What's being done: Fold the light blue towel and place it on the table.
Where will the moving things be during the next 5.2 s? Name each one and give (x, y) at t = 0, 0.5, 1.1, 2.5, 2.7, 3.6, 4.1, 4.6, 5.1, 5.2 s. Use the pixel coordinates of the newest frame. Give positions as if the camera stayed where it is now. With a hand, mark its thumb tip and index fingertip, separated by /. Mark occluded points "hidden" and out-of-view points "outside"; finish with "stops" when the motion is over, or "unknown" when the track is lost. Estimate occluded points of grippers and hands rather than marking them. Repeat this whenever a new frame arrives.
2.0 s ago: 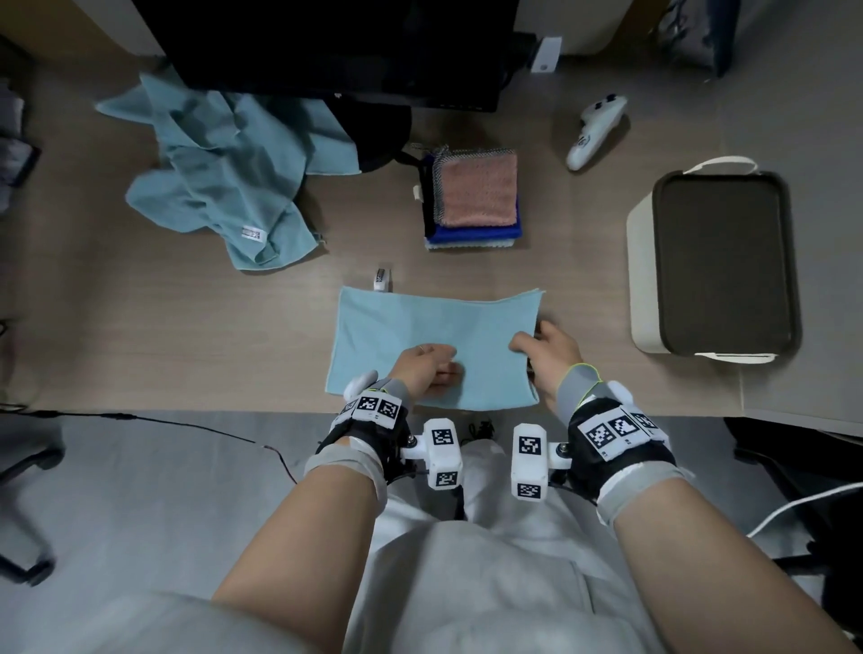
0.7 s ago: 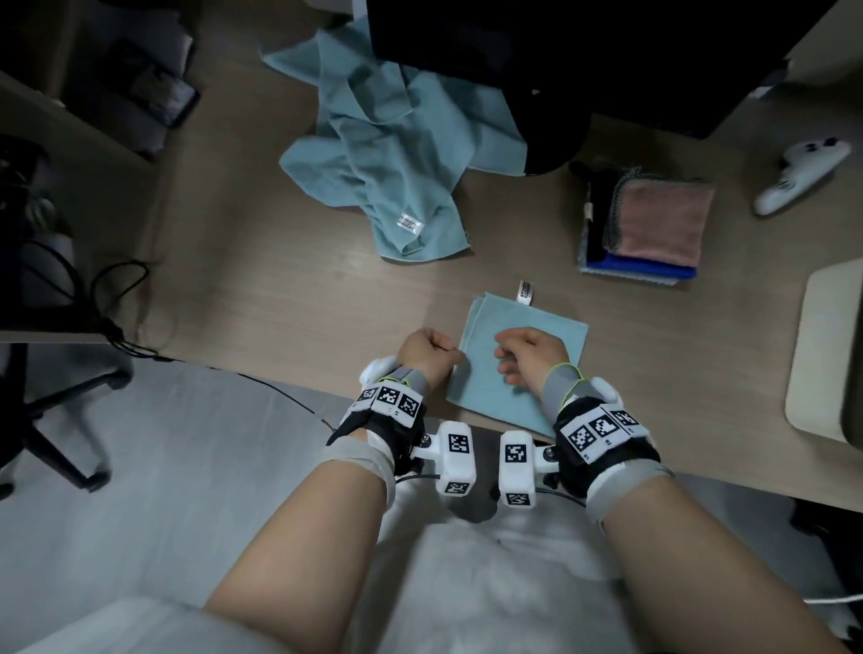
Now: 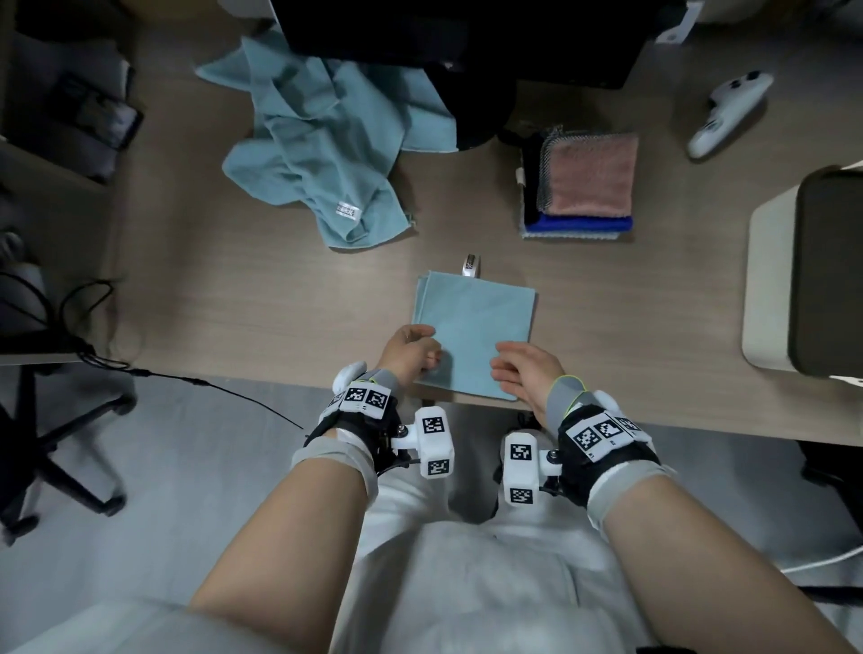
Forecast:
light blue towel: (475, 333) (469, 332) (476, 347) (501, 354) (507, 344) (513, 344) (511, 335) (504, 329) stops
left hand: (431, 347)/(432, 335) (414, 327)/(414, 305) (439, 352)/(418, 355) (452, 353)/(458, 366) (439, 356)/(461, 362) (470, 337)/(454, 345) (480, 315)/(483, 332) (494, 338)/(498, 322) (486, 312)/(482, 311) (480, 319)/(476, 312)
right hand: (502, 358)/(498, 348) (509, 326)/(526, 299) (506, 356)/(516, 374) (550, 360)/(538, 367) (573, 370)/(543, 367) (563, 353)/(560, 364) (565, 324)/(556, 334) (520, 309)/(512, 313) (523, 322)/(519, 325) (518, 329)/(514, 325)

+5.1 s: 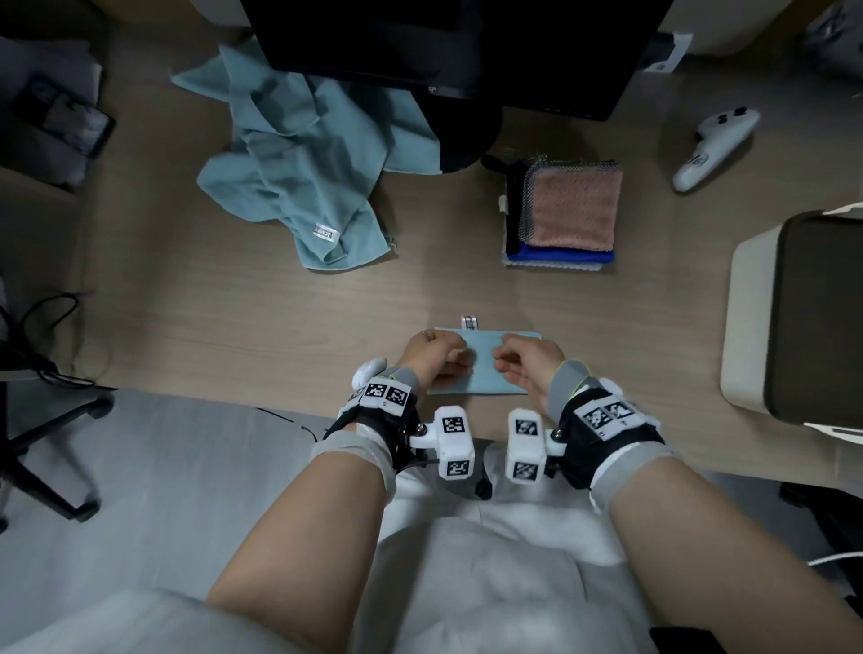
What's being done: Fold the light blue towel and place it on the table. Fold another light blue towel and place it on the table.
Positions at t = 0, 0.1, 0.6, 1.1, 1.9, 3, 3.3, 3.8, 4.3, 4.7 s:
light blue towel: (484, 361) (484, 365) (487, 375) (476, 370) (441, 273) (413, 204) (399, 195) (383, 178) stops
light blue towel: (326, 119) (326, 119) (326, 119) (326, 119) (326, 119) (326, 119) (299, 121) (274, 110) (270, 121) (252, 96)
light blue towel: (293, 189) (293, 189) (293, 189) (293, 189) (293, 189) (293, 189) (257, 170) (234, 154) (249, 171) (244, 154)
left hand: (464, 345)/(460, 344) (458, 351)/(453, 345) (432, 373)/(427, 382) (440, 363)/(425, 365) (396, 281)/(402, 271) (369, 190)/(367, 182) (353, 182)/(349, 180) (265, 197)/(288, 163) (262, 212)/(274, 193) (266, 182)/(229, 146)
right hand: (502, 355)/(498, 356) (496, 363)/(492, 358) (529, 367)/(557, 354) (505, 369)/(513, 369) (493, 283)/(492, 288) (451, 206)/(486, 200) (432, 192)/(460, 186) (324, 174)/(352, 154) (279, 183)/(297, 193) (273, 138)/(267, 118)

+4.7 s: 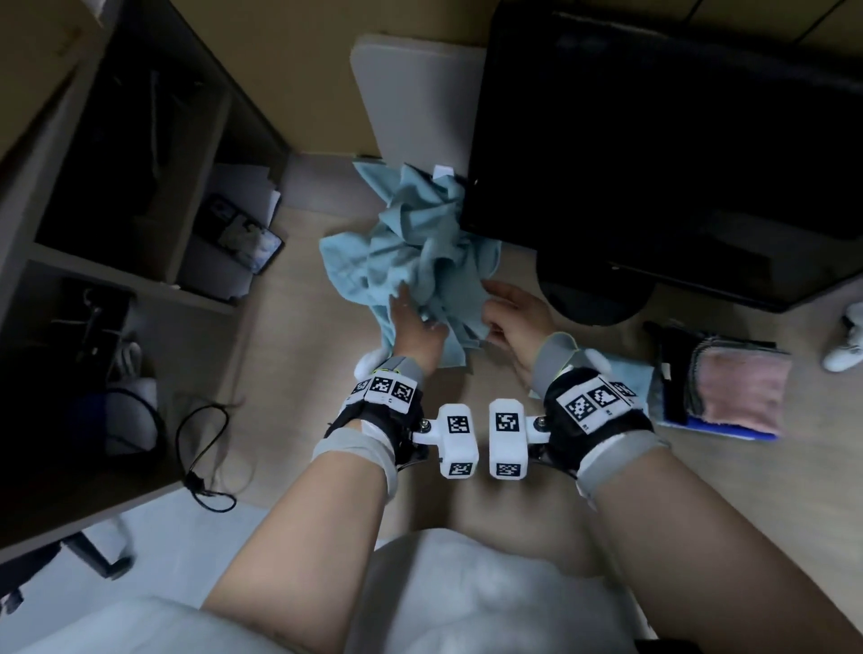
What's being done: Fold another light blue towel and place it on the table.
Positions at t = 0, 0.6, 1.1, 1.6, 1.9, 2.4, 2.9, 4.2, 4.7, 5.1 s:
light blue towel: (442, 256) (492, 339) (554, 457) (676, 554) (650, 531) (554, 537) (559, 535) (609, 540) (641, 544) (689, 534)
light blue towel: (387, 274) (396, 283) (414, 307) stops
left hand: (445, 334)/(404, 290) (468, 359)/(468, 320) (540, 464)/(551, 457) (705, 549)/(711, 546) (680, 517)/(700, 556) (592, 553)/(593, 551) (549, 497)/(562, 522) (481, 455)/(493, 475) (525, 481)/(530, 492) (574, 481)/(585, 534)
right hand: (482, 316)/(475, 294) (537, 344)/(551, 357) (635, 439)/(630, 429) (798, 565)/(778, 508) (691, 559)/(693, 488) (600, 528)/(586, 512) (596, 553)/(612, 575) (759, 630)/(782, 635) (824, 552)/(791, 547) outside/(860, 526)

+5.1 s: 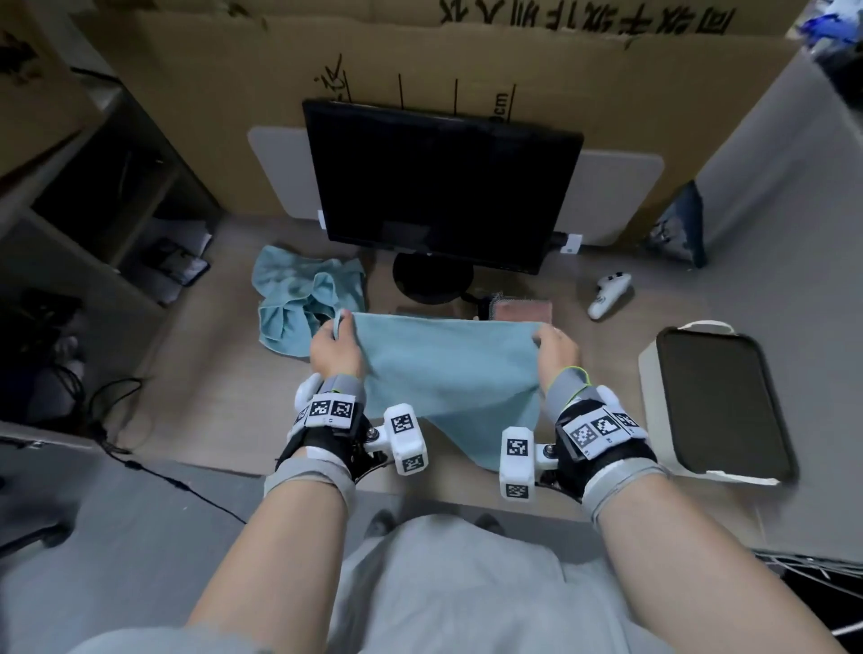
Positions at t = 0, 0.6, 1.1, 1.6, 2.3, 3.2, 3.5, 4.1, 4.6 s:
light blue towel: (449, 372) (421, 294) (406, 429) (416, 427) (419, 419) stops
left hand: (342, 307)/(351, 339) (279, 234)/(290, 276) (309, 400)/(314, 430) (319, 388)/(324, 424) (339, 369)/(341, 386) (332, 363)/(332, 371) (361, 412)/(361, 412) (377, 447)/(391, 446) (324, 448)/(341, 446)
right hand: (532, 332)/(531, 336) (545, 266)/(534, 289) (505, 455)/(502, 464) (502, 423)/(508, 445) (497, 384)/(495, 391) (500, 385)/(501, 381) (462, 411)/(459, 412) (412, 440)/(405, 445) (498, 447)/(486, 456)

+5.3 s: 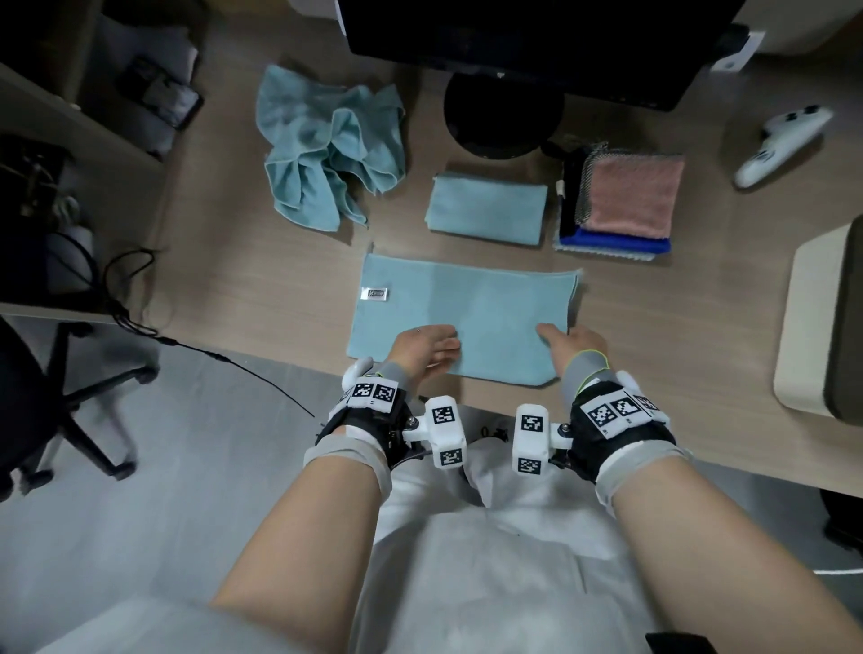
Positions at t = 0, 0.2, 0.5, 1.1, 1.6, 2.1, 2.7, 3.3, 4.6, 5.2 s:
light blue towel: (465, 318) (464, 317) (449, 312) (403, 304) (394, 300) (394, 302) (399, 306) (399, 299) (420, 344) (419, 326)
left hand: (455, 331)/(453, 331) (458, 331)/(452, 330) (456, 331)/(451, 332) (357, 301)/(366, 300) (346, 300)/(337, 302) (366, 311)/(374, 297) (377, 295)/(383, 289) (364, 275)/(369, 262) (363, 336)/(384, 359) (380, 324)/(368, 332)
right hand: (538, 323)/(547, 343) (536, 319)/(546, 334) (502, 304)/(507, 301) (375, 305)/(385, 300) (375, 313)/(363, 295) (419, 328)/(409, 329) (449, 302)/(447, 301) (452, 277)/(458, 265) (479, 361)/(457, 367) (464, 328)/(469, 341)

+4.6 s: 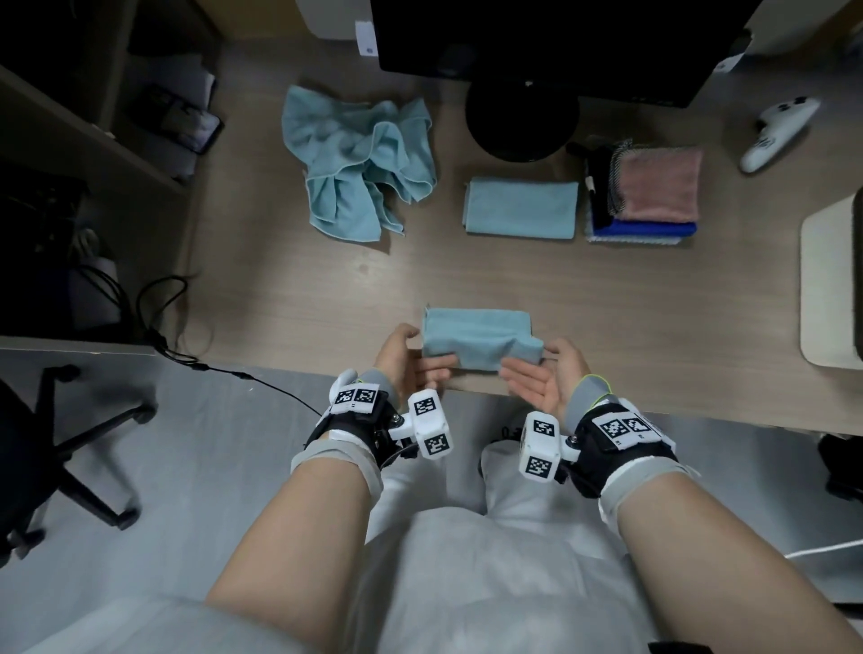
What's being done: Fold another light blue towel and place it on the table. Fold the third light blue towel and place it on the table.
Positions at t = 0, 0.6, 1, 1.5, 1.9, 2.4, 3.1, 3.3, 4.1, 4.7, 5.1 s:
light blue towel: (479, 338) (474, 325) (472, 332) (496, 325) (539, 295) (530, 246) (519, 222) (518, 213) (518, 201) (533, 198) (533, 198)
left hand: (421, 336)/(444, 357) (432, 324)/(421, 333) (433, 317)/(418, 332) (465, 315)/(452, 314) (506, 301)/(509, 283) (485, 232)/(486, 221) (480, 188)/(463, 189) (481, 173)/(474, 180) (506, 151)/(507, 153) (367, 178)/(358, 164) (314, 160)/(314, 168)
right hand: (538, 348)/(514, 357) (517, 319)/(522, 331) (517, 317)/(523, 336) (542, 312)/(537, 319) (610, 283)/(599, 261) (589, 220)/(584, 214) (564, 199)/(568, 192) (562, 176)/(567, 180) (542, 159)/(548, 167) (440, 159)/(434, 167) (355, 140)/(369, 128)

